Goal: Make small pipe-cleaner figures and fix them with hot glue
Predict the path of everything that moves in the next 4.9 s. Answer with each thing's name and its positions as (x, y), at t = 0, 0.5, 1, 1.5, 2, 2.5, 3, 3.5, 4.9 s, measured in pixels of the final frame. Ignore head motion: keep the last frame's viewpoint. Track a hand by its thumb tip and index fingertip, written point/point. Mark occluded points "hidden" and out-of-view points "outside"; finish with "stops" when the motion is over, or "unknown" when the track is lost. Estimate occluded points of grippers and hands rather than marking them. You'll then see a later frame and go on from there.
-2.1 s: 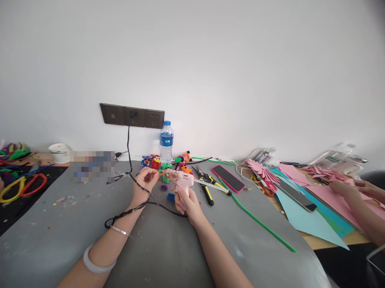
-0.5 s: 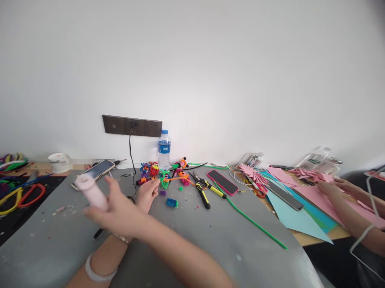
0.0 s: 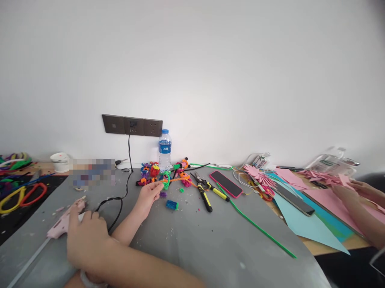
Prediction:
green and orange pipe-cleaner piece: (167, 182) (169, 183) (170, 184) (169, 183) (168, 184) (168, 184) (168, 185) (168, 185) (171, 190)
left hand: (166, 184)/(164, 187) (166, 184)/(164, 189) (169, 187)/(166, 191) (165, 183)/(164, 186) (164, 183)/(163, 186) (164, 184)/(163, 187) (166, 184)/(164, 188) (166, 185)/(163, 189) (170, 191)/(167, 196)
right hand: (70, 240)/(77, 206) (165, 179)/(162, 183) (174, 181)/(175, 183) (175, 180)/(178, 183) (173, 182)/(176, 184) (173, 184)/(175, 185) stops

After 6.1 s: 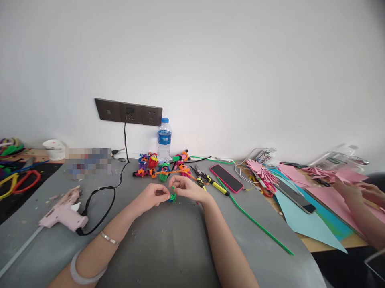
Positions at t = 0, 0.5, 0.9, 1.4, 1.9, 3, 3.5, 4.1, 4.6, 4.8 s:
green and orange pipe-cleaner piece: (173, 194) (174, 197) (174, 198) (174, 198) (173, 194) (168, 179) (169, 181) (169, 181) (170, 177) (170, 175)
left hand: (172, 195)/(169, 199) (173, 199)/(170, 203) (174, 200)/(171, 205) (174, 201)/(172, 205) (173, 195)/(169, 200) (165, 178)/(164, 184) (167, 181)/(165, 184) (166, 181)/(165, 185) (165, 178)/(165, 183) (163, 176)/(164, 181)
right hand: (172, 192)/(171, 189) (174, 193)/(175, 192) (173, 191)/(173, 192) (171, 192)/(172, 192) (172, 187)/(173, 187) (176, 178)/(177, 179) (176, 178)/(176, 180) (176, 178)/(175, 179) (178, 174)/(178, 176) (178, 174)/(178, 175)

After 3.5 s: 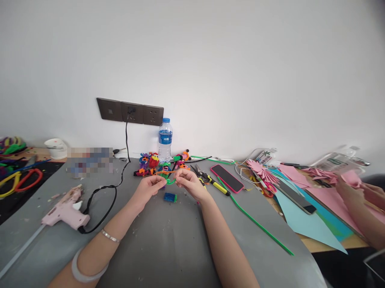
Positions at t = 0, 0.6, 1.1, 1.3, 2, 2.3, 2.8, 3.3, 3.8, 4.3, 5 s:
green and orange pipe-cleaner piece: (170, 181) (170, 180) (171, 177) (170, 175) (169, 175) (169, 176) (170, 182) (172, 187) (173, 191) (172, 188) (171, 187)
left hand: (167, 180)/(166, 184) (167, 180)/(166, 184) (166, 177)/(166, 183) (164, 176)/(165, 180) (156, 175)/(153, 179) (162, 174)/(161, 178) (169, 181)/(166, 186) (171, 186)/(169, 192) (172, 190)/(171, 195) (172, 188)/(170, 194) (170, 187)/(168, 192)

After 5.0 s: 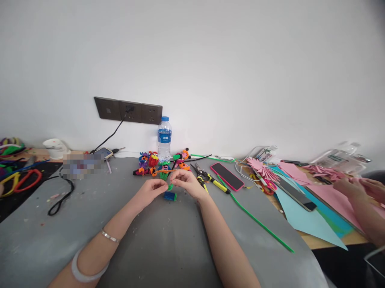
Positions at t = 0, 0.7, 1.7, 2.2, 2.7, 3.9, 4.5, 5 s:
green and orange pipe-cleaner piece: (170, 186) (171, 188) (170, 174) (169, 176) (168, 179) (171, 187) (172, 189) (171, 181)
left hand: (170, 186)/(167, 191) (173, 187)/(169, 194) (164, 175)/(163, 180) (165, 176)/(164, 181) (166, 178)/(164, 182) (171, 186)/(168, 193) (172, 189)/(169, 194) (168, 180)/(166, 185)
right hand: (171, 182)/(172, 181) (171, 182)/(172, 180) (177, 173)/(178, 172) (174, 176)/(176, 174) (173, 178)/(175, 177) (171, 181)/(172, 179) (171, 184)/(171, 181) (175, 176)/(177, 175)

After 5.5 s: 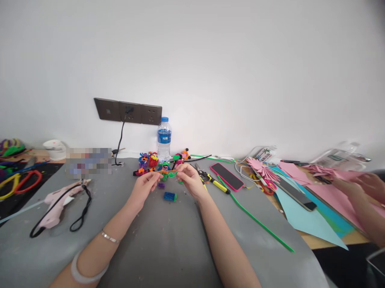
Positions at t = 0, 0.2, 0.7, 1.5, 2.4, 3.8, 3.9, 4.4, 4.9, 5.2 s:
green and orange pipe-cleaner piece: (170, 174) (170, 175) (169, 181) (169, 182) (170, 183) (170, 183) (169, 182) (168, 177) stops
left hand: (161, 173)/(162, 178) (164, 176)/(163, 180) (167, 179)/(165, 183) (168, 180)/(165, 187) (168, 182)/(166, 187) (169, 182)/(167, 189) (167, 179)/(166, 185) (165, 176)/(163, 181) stops
right hand: (178, 173)/(180, 172) (177, 174)/(178, 173) (173, 179)/(173, 178) (173, 178)/(173, 178) (174, 178)/(174, 177) (173, 180)/(174, 178) (174, 179)/(174, 177) (175, 176)/(177, 175) stops

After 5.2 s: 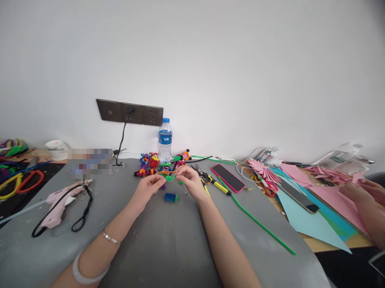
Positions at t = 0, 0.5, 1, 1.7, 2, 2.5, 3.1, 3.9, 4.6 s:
left hand: (167, 179)/(165, 182) (165, 177)/(165, 184) (164, 175)/(162, 183) (165, 178)/(163, 186) (165, 180)/(162, 186) (164, 178)/(160, 189) (167, 180)/(165, 183) stops

